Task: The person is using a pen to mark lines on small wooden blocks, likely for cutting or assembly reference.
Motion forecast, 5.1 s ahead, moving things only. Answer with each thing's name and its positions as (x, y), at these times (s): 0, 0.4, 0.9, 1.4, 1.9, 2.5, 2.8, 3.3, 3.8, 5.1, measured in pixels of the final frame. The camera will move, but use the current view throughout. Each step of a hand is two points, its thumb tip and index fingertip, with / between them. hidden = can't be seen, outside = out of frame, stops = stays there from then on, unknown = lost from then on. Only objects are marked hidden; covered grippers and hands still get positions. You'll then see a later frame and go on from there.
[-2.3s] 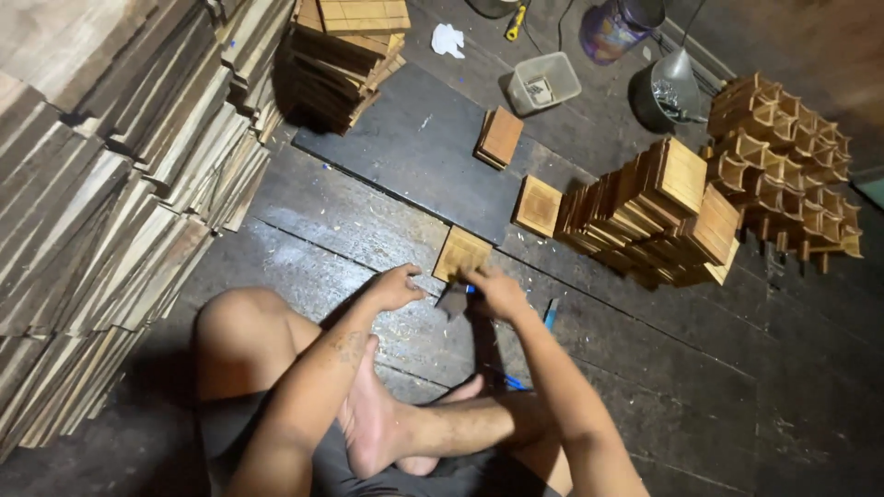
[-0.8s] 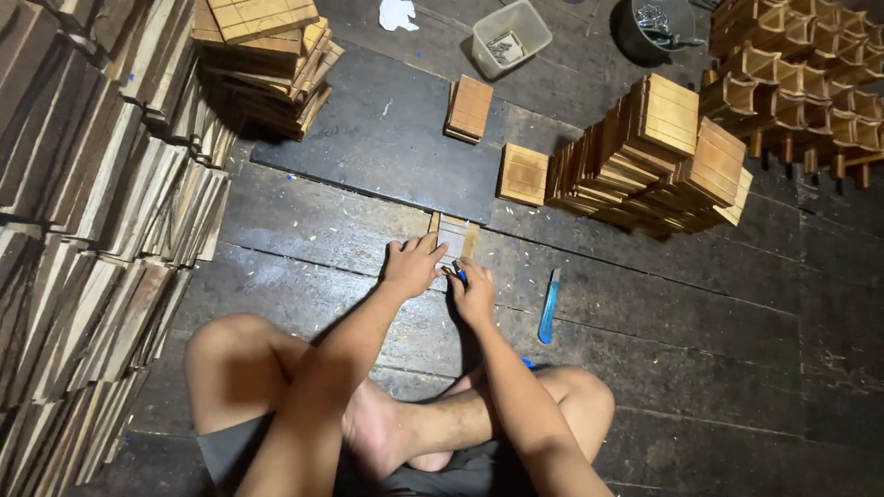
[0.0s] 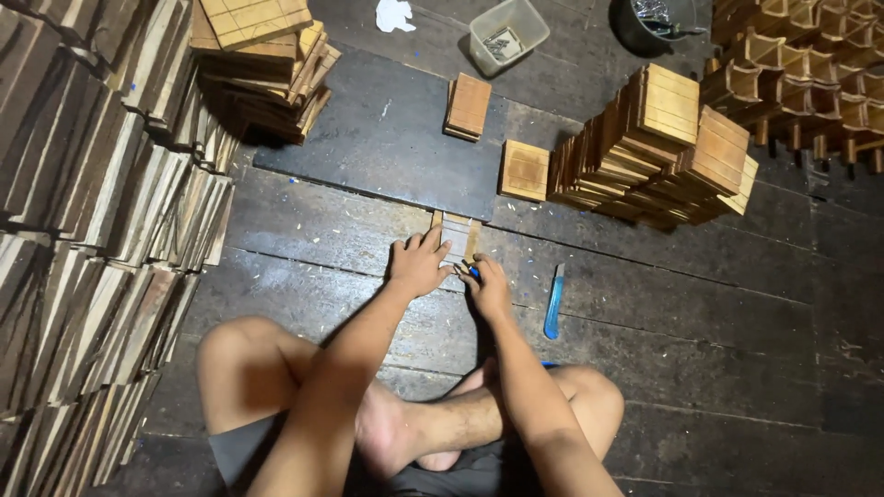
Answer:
blue pen: (474, 272) (489, 262) (500, 237) (482, 264) (492, 250) (486, 310) (472, 298) (471, 290) (468, 288) (485, 295)
left hand: (450, 269)/(448, 246) (452, 263)/(448, 245) (456, 264)/(447, 248) (452, 262)/(447, 248) (452, 262)/(447, 250) (454, 263)/(447, 252) (449, 251)/(449, 231) (445, 257)/(448, 246) (445, 258)/(447, 247) (443, 247)/(445, 241)
right hand: (459, 276)/(470, 266) (480, 260)/(479, 261) (498, 231)/(497, 233) (476, 255)/(481, 262) (486, 245)/(489, 247) (477, 307)/(481, 308) (462, 292)/(468, 294) (460, 283)/(471, 290) (457, 281)/(464, 289) (474, 283)/(480, 286)

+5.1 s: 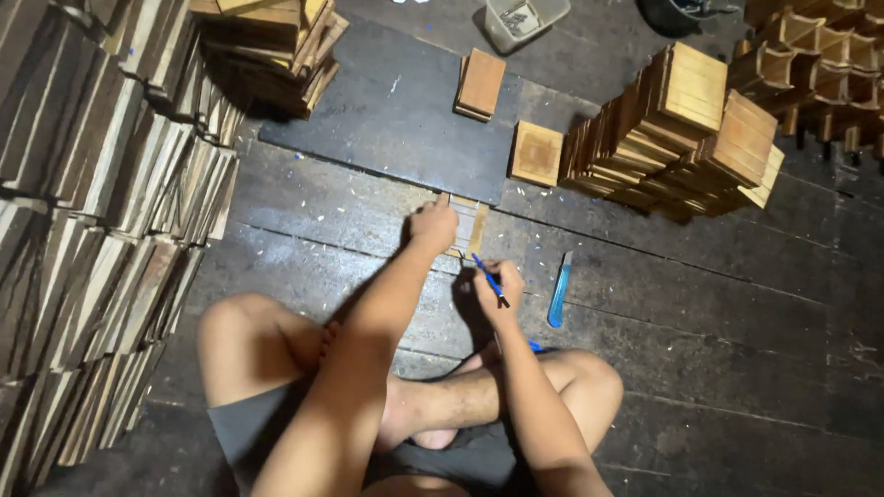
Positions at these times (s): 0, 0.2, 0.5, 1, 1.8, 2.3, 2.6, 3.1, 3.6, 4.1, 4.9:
blue pen: (490, 280) (525, 261) (504, 217) (494, 283) (482, 293) (524, 220) (458, 211) (453, 199) (467, 211) (449, 182) (464, 217)
left hand: (450, 231)/(452, 224) (480, 240)/(469, 234) (491, 247)/(476, 231) (471, 235)/(473, 235) (470, 227)/(473, 223) (481, 260)/(474, 244) (493, 251)/(484, 235) (474, 255)/(468, 240) (481, 261)/(475, 247) (472, 248)/(471, 228) (466, 240)/(463, 226)
right hand: (480, 268)/(486, 271) (516, 249)/(521, 253) (487, 214)/(495, 212) (484, 277)/(493, 282) (474, 287)/(480, 291) (508, 217)/(517, 220) (447, 225)/(456, 220) (439, 216)/(451, 210) (452, 216)/(461, 217) (437, 193)/(447, 186) (457, 217)/(464, 219)

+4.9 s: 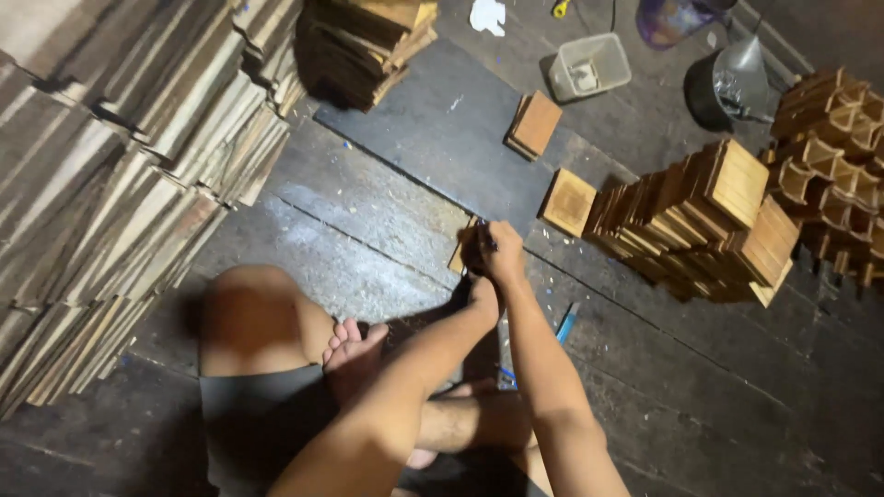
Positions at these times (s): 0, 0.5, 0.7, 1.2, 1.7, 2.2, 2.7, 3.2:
blue pen: (488, 237) (518, 257) (531, 247) (519, 238) (518, 225) (520, 220) (516, 218) (512, 223)
left hand: (487, 261)/(485, 247) (499, 279)/(492, 275) (498, 275)/(489, 274) (489, 273)/(488, 269) (483, 276)/(479, 277) (477, 287)/(481, 271) (477, 292)/(481, 269) (473, 295)/(480, 270)
right hand: (480, 236)/(487, 240) (502, 245)/(506, 251) (520, 240)/(527, 242) (507, 232)/(513, 236) (507, 226)/(512, 228) (511, 225)/(515, 223) (503, 221)/(508, 222) (498, 218)/(504, 221)

